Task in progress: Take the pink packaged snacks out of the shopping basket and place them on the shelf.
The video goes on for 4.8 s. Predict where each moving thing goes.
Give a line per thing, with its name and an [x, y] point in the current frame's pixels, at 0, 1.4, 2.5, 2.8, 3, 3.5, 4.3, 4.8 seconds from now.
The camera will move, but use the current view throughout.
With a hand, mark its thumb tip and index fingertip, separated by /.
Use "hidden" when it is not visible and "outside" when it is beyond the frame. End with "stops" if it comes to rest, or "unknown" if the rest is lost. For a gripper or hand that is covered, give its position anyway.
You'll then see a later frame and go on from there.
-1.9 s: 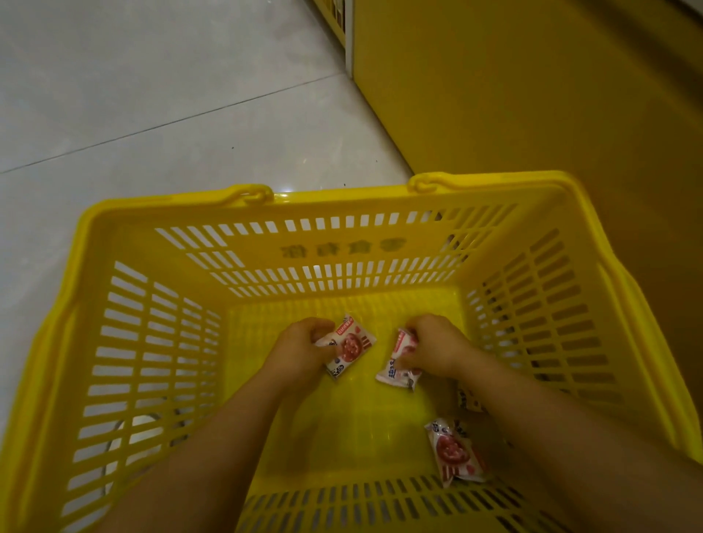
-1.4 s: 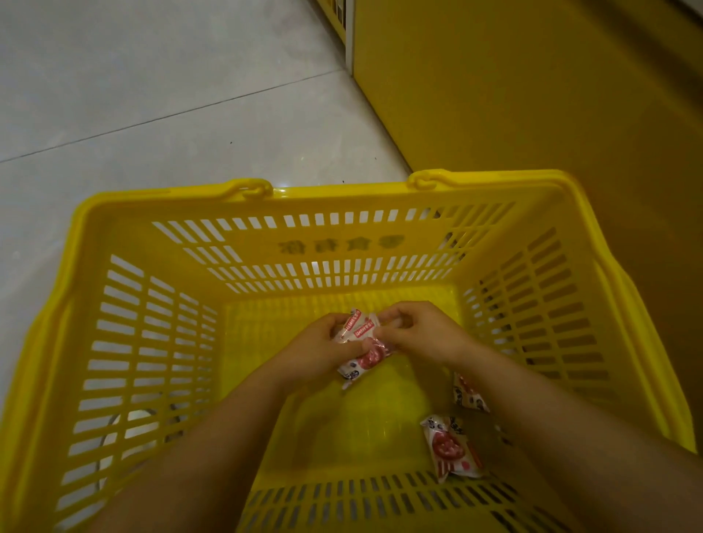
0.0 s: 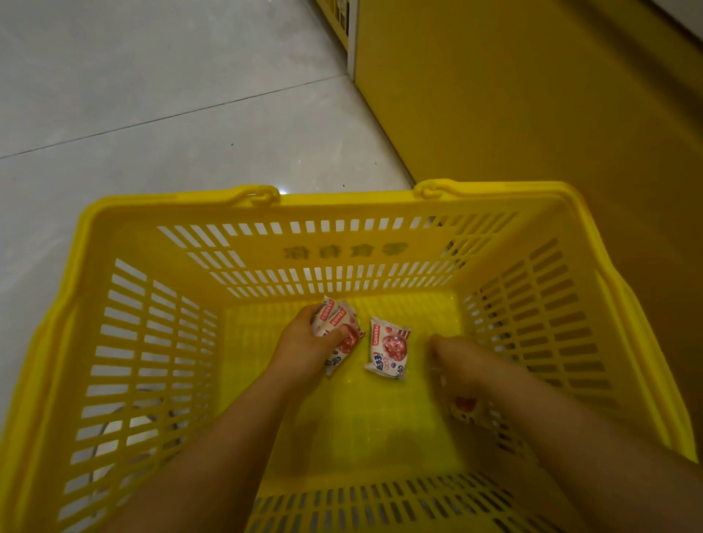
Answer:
pink and white snack packet: [335, 333] [337, 317] [344, 325] [341, 321] [347, 323] [405, 230] hidden hidden
pink and white snack packet: [388, 348] [397, 351] [393, 345] [380, 336] [379, 329] [514, 234] hidden hidden
pink and white snack packet: [464, 403] [391, 337] [402, 322] hidden hidden hidden hidden hidden
left hand: [344, 325]/[326, 301] [345, 326]/[332, 290] [354, 333]/[338, 297] [351, 330]/[336, 292] [353, 332]/[339, 292] [439, 220]/[407, 201] unknown
right hand: [444, 381]/[434, 353] [401, 373]/[394, 323] [384, 352]/[401, 307] [384, 358]/[379, 326] [378, 338]/[384, 292] [505, 257]/[528, 199] unknown

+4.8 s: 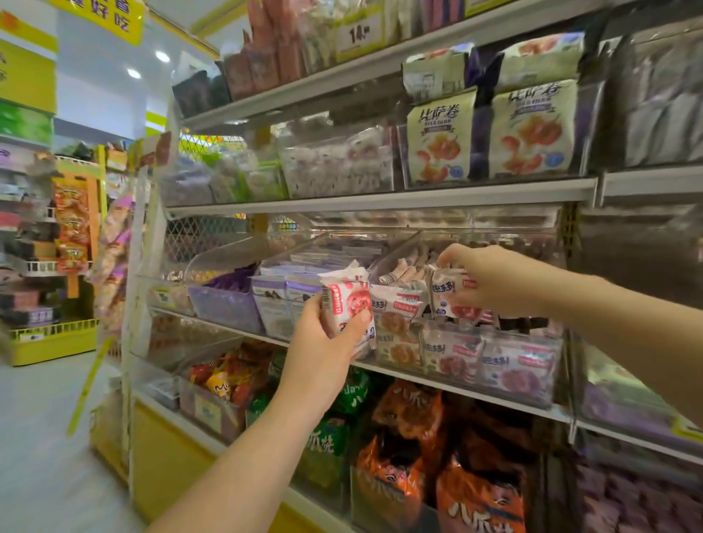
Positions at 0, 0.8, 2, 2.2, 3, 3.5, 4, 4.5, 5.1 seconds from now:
pink and white snack packet: [349, 308] [358, 305] [517, 293] [509, 299] [536, 289] [503, 293] [509, 304] [523, 319] [503, 320]
pink and white snack packet: [459, 297] [447, 323] hidden hidden hidden hidden hidden hidden hidden
left hand: [365, 309]/[344, 290] [375, 315]/[361, 291] [516, 312]/[511, 281] [502, 314]/[503, 279] [472, 274]/[463, 258] [500, 289]/[498, 270] [504, 292]/[504, 273] [510, 321]/[507, 304] [485, 319]/[493, 311]
right hand: [444, 296]/[433, 263] [428, 298]/[424, 296] [505, 304]/[506, 280] [493, 317]/[490, 288] [540, 280]/[528, 268] [521, 306]/[521, 304] [524, 297]/[521, 301] [511, 295]/[502, 297] [507, 331]/[504, 306]

